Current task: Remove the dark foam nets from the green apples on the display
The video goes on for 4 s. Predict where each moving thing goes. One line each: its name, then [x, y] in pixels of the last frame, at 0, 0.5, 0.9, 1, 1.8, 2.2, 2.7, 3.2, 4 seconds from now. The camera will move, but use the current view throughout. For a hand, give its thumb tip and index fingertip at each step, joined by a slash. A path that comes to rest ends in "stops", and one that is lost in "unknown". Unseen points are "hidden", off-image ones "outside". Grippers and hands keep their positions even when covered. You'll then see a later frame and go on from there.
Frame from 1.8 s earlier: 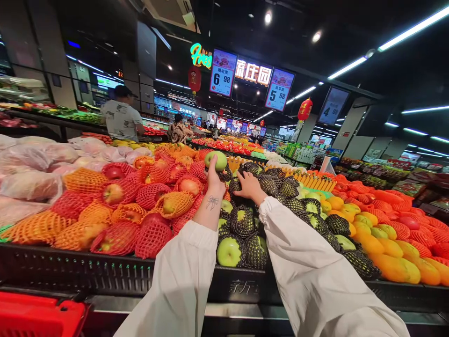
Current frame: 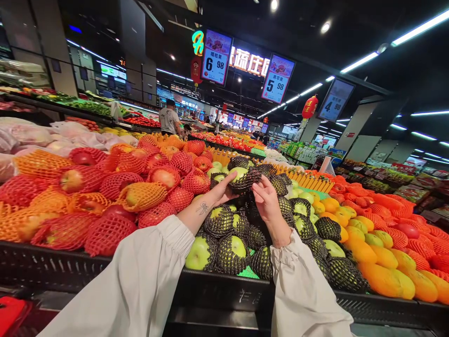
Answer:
green apple: [239, 179] [234, 174] [234, 172] [236, 173] [249, 191] [240, 188] [237, 182] [243, 188] [271, 183]
dark foam net: [247, 179] [258, 184] [250, 185] [250, 186] [247, 185] [238, 190] [234, 185] [243, 188] [269, 182]
left hand: [239, 172]/[243, 177] [230, 163]/[241, 177] [238, 167]/[231, 168] [241, 171]/[233, 168] [250, 185]/[251, 184] [236, 172]/[243, 183] [228, 165]/[240, 169] [244, 178]/[245, 177] [225, 171]/[223, 163]
right hand: [252, 185]/[253, 176] [268, 178]/[264, 176] [251, 187]/[247, 174] [251, 185]/[247, 175] [241, 197]/[253, 178] [247, 185]/[249, 183] [243, 189]/[247, 189] [232, 199]/[248, 177] [256, 183]/[279, 176]

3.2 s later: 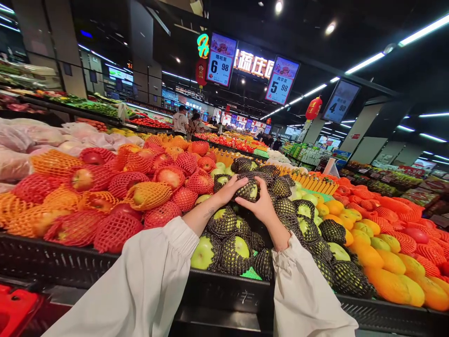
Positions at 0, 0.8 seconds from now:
green apple: [247, 189] [274, 185]
dark foam net: [246, 189] [272, 184]
left hand: [248, 179]/[248, 178] [229, 172]/[226, 164]
right hand: [236, 200]/[252, 178] [259, 184]/[283, 177]

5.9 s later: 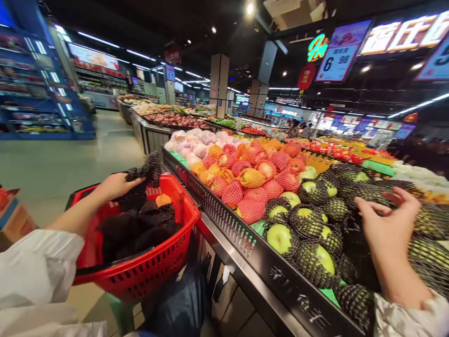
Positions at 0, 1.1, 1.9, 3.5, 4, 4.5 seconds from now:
green apple: hidden hidden hidden [312, 169] [323, 169] [344, 169]
dark foam net: [146, 172] [297, 155] [372, 192] [373, 202] [362, 203] hidden
left hand: [145, 175]/[136, 184] [288, 159]/[288, 143] [350, 193]/[370, 185] [310, 176]/[310, 168] unknown
right hand: [350, 199]/[389, 186] [361, 201]/[387, 187] [362, 195]/[389, 185] [359, 197]/[358, 204] [404, 200]/[395, 195] unknown

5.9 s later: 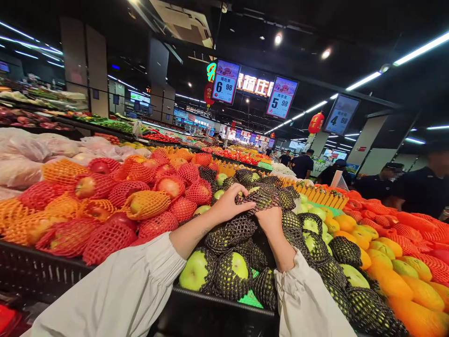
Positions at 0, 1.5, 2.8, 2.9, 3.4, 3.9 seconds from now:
green apple: [261, 198] [260, 196] [250, 196] [252, 196] [252, 196] [248, 198]
dark foam net: [232, 232] [229, 224] [227, 233] [226, 234] [234, 216] [227, 228]
left hand: [254, 205]/[249, 198] [248, 192]/[248, 190] unknown
right hand: [252, 202]/[252, 193] [252, 200]/[254, 188] [239, 211]/[260, 183] [242, 206]/[262, 185] [255, 195]/[255, 191] [238, 211]/[257, 184]

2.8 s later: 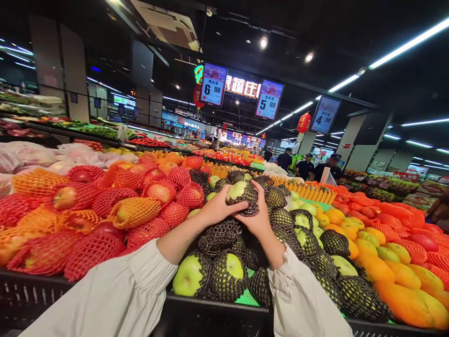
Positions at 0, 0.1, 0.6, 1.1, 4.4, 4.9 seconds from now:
dark foam net: [220, 234] [220, 235] [227, 217] [220, 230] hidden hidden
right hand: [232, 211]/[251, 183] [234, 207]/[253, 185] [247, 195]/[247, 190] [230, 212]/[248, 184] [241, 201]/[255, 183] [243, 198]/[252, 186]

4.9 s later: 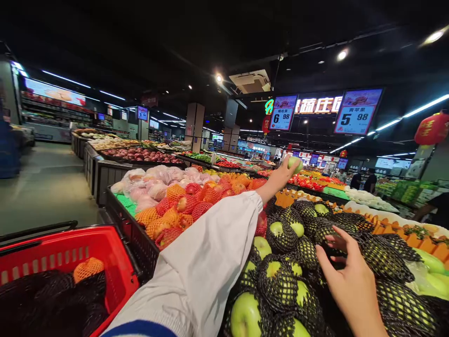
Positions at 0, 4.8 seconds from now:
green apple: [295, 165] [324, 250]
right hand: [317, 244]/[331, 228] [327, 239]/[328, 238]

